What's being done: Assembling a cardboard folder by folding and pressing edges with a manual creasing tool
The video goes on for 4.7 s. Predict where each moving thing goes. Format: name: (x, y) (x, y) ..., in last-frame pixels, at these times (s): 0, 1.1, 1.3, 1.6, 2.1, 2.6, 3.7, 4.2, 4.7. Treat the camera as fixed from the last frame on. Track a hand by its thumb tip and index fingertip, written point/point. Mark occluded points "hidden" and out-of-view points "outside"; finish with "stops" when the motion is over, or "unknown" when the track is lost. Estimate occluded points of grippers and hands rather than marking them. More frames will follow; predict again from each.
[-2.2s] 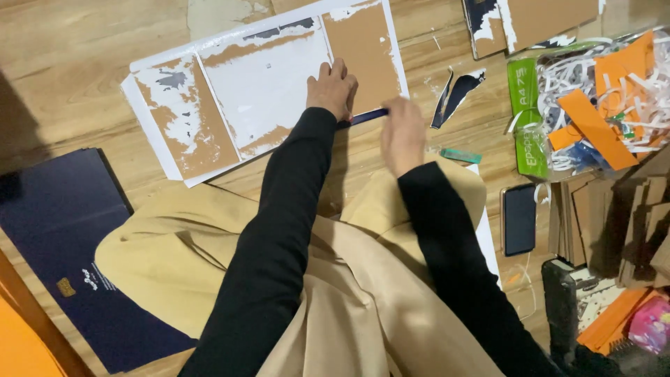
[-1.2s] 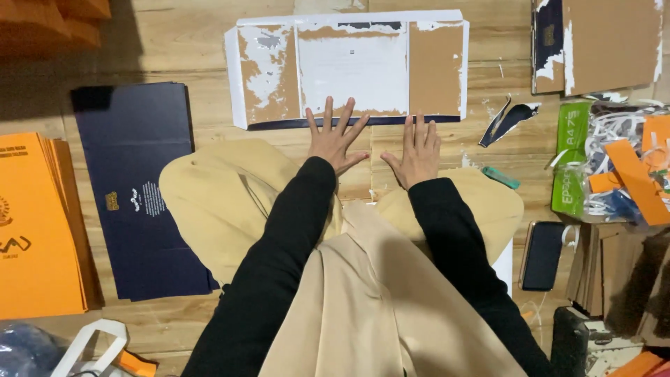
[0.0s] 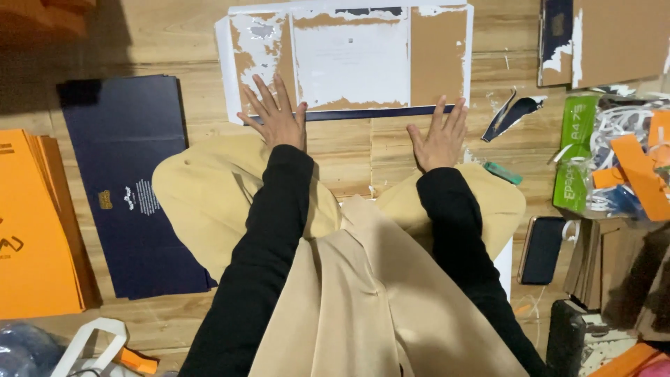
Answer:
cardboard folder with navy edges and white centre: (350, 62) (349, 58) (347, 61) (347, 58) (347, 59) (347, 59) (356, 56) (364, 51) (365, 52)
small green creasing tool: (502, 173) (498, 150) (432, 107) (457, 101) (456, 103) (454, 102) (436, 99) (388, 97) (364, 108)
left hand: (305, 102)/(278, 76) (395, 106)/(377, 57) (394, 105)/(377, 58) (393, 102)/(377, 57) (393, 104)/(377, 58) (348, 113)/(342, 66) (360, 106)/(354, 66) (327, 114)/(322, 64) (326, 115)/(322, 65)
right hand: (409, 125)/(443, 97) (489, 160)/(508, 155) (432, 115)/(437, 100) (454, 107)/(463, 102) (451, 106)/(461, 104) (451, 106)/(460, 102) (433, 103)/(441, 99) (387, 104)/(391, 97) (363, 111)/(368, 104)

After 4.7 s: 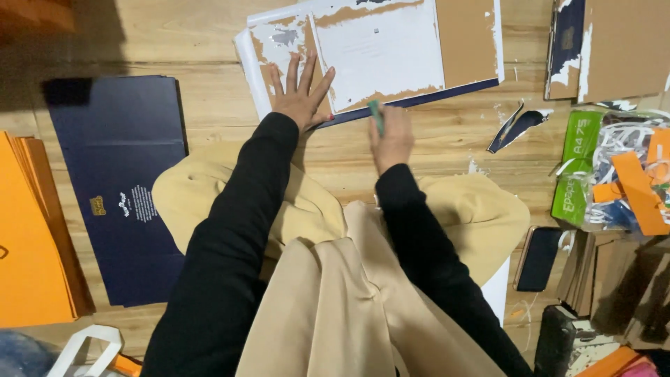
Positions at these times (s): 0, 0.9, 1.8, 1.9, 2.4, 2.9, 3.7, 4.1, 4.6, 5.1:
small green creasing tool: (376, 116) hidden (375, 106) (425, 90) (309, 132) (386, 112) (505, 80) (348, 113) (382, 99) (453, 93)
left hand: (333, 119)/(332, 68) (330, 115)/(334, 66) (291, 123)/(303, 70) (290, 120)/(302, 69) (290, 121)/(301, 70) (295, 95)/(303, 70) (301, 92)/(314, 65) (287, 100)/(315, 65) stops
right hand: (374, 118)/(379, 112) (298, 161)/(295, 149) (378, 117)/(374, 107) (424, 102)/(426, 93) (307, 142)/(309, 132) (292, 153)/(289, 149) (498, 89)/(509, 80) (349, 129)/(349, 114) (377, 115)/(378, 111) (446, 102)/(458, 89)

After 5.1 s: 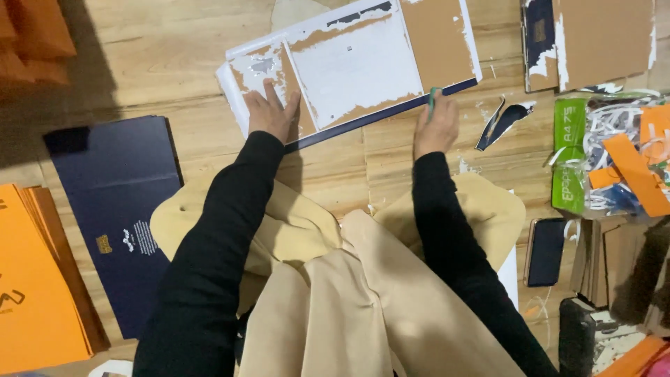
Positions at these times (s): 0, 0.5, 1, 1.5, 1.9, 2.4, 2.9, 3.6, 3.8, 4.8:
cardboard folder with navy edges and white centre: (354, 69) (353, 68) (352, 69) (354, 73) (352, 72) (356, 71) (355, 77) (341, 86) (340, 85) (329, 60)
small green creasing tool: (432, 99) (346, 125) (320, 120) (437, 93) (350, 113) (476, 118) (467, 145) stops
left hand: (273, 131)/(296, 94) (279, 124)/(296, 92) (279, 121)/(296, 92) (275, 127)/(297, 94) (275, 128)/(295, 94) (297, 133)/(301, 93) (371, 142)/(376, 112) (358, 142)/(362, 116) (363, 141)/(366, 111) (329, 119)/(333, 79)
right hand: (427, 109)/(437, 95) (344, 136)/(346, 123) (320, 131)/(321, 117) (431, 103)/(439, 91) (351, 125)/(353, 112) (467, 122)/(481, 116) (420, 135)/(417, 132) (375, 100)/(386, 108) (387, 107)/(387, 118) (363, 95)/(366, 97)

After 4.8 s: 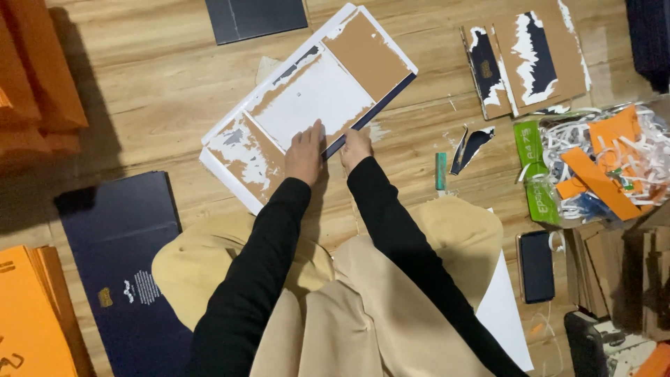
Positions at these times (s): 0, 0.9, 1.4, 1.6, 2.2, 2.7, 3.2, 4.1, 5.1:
cardboard folder with navy edges and white centre: (312, 108) (313, 108) (335, 96) (331, 88) (306, 89) (309, 117) (319, 116) stops
left hand: (317, 158)/(317, 123) (292, 152)/(294, 124) (297, 155)/(305, 129) (292, 151)/(312, 125) (303, 144)/(322, 132) (304, 163)/(310, 151) (273, 148)/(275, 145) (274, 165)/(277, 159) (335, 169)/(329, 116)
right hand: (346, 135)/(349, 136) (339, 122)/(351, 124) (384, 79)/(385, 69) (365, 46)/(355, 33) (310, 34)/(315, 43) (308, 170)/(310, 144) (330, 157)/(333, 156) (324, 163)/(326, 149) (325, 162)/(330, 149)

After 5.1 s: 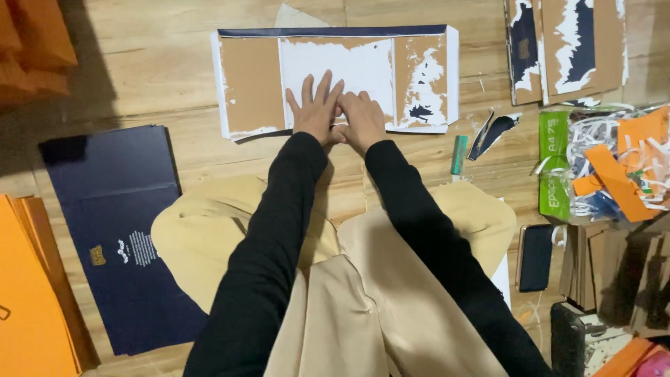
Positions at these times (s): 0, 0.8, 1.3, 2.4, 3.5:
cardboard folder with navy edges and white centre: (336, 81) (320, 102) (322, 104) (316, 105) (314, 100)
left hand: (343, 142)/(343, 81) (331, 155)/(325, 113) (375, 154)/(354, 97) (365, 145)/(350, 95) (326, 151)/(304, 100)
right hand: (333, 133)/(340, 119) (374, 150)/(379, 129) (384, 153)/(389, 126) (355, 176)/(382, 142) (346, 173)/(374, 138)

